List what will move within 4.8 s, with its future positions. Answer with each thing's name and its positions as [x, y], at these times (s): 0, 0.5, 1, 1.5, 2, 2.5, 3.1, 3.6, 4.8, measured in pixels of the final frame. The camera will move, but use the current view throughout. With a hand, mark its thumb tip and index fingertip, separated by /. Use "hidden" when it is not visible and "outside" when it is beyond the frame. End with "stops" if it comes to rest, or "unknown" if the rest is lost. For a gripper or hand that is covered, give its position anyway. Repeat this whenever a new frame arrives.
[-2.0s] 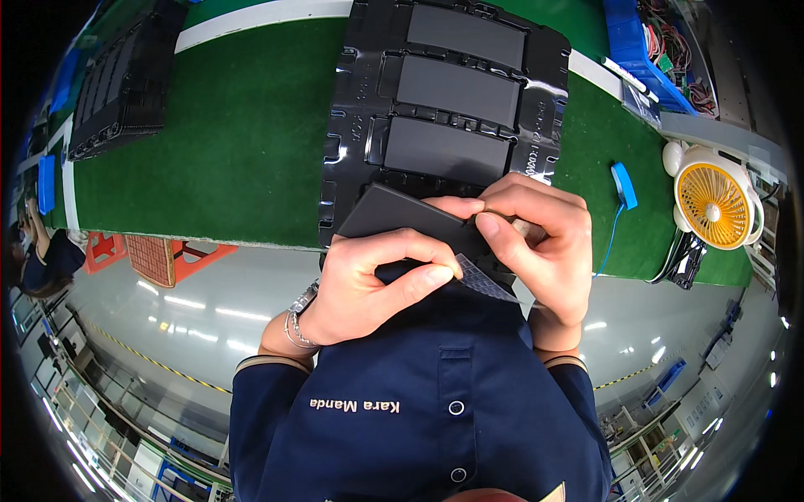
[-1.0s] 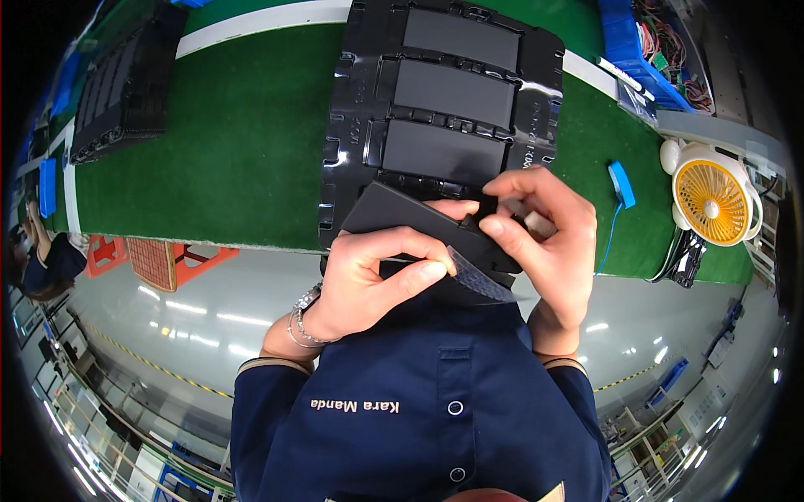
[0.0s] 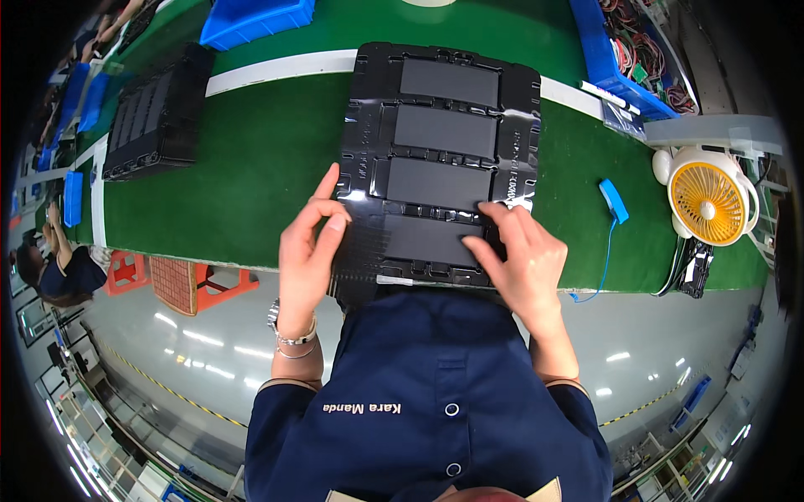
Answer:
dark rectangular display panel: [433, 241] [430, 243] [388, 195] [364, 89] [434, 12] stops
black plastic tray of panels: [442, 158] [443, 157] [381, 98] [356, 12] outside stops
clear sheet of black adhesive strips: [357, 257] [356, 263] [305, 226] [281, 129] [367, 27] [309, 144] [431, 225] [429, 201] [437, 198]
left hand: [338, 215]/[342, 219] [343, 218]/[349, 220] [288, 181]/[291, 186] [259, 85]/[268, 87] outside [291, 73]/[303, 76] [432, 203]/[434, 176] [449, 207]/[449, 185] [454, 206]/[457, 201]
right hand: [476, 236]/[491, 209] [470, 239]/[490, 218] [554, 230]/[552, 217] [537, 211]/[537, 205] [554, 222]/[552, 216] [530, 218]/[530, 212] [470, 199]/[476, 192] [466, 191]/[468, 193] [471, 210]/[483, 209]

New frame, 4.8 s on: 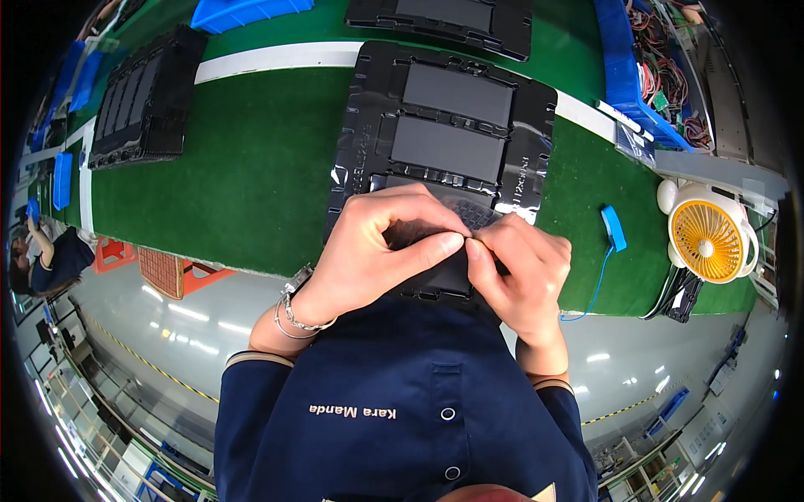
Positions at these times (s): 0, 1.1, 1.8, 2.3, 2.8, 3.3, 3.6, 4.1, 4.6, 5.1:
clear sheet of black adhesive strips: [433, 226] [467, 153] [432, 265] [450, 274] [436, 268] [443, 278] [449, 278] [438, 280] [439, 276] [450, 274]
dark rectangular display panel: [457, 93] [490, 130] [426, 192] [420, 199] [409, 193] [416, 201] [417, 198] [419, 192] [428, 200] [419, 205]
left hand: [450, 238]/[454, 232] [453, 144]/[452, 133] [435, 234]/[437, 248] [440, 248]/[438, 252] [427, 245]/[427, 247] [433, 250]/[438, 253] [436, 246]/[440, 252] [428, 241]/[437, 253] [425, 242]/[427, 250] [452, 252]/[457, 253]
right hand: [468, 241]/[481, 242] [548, 191]/[555, 193] [477, 232]/[484, 228] [487, 228]/[481, 224] [471, 240]/[473, 235] [478, 234]/[484, 232] [476, 240]/[485, 238] [475, 229]/[483, 228] [507, 206]/[501, 201] [481, 192]/[472, 186]

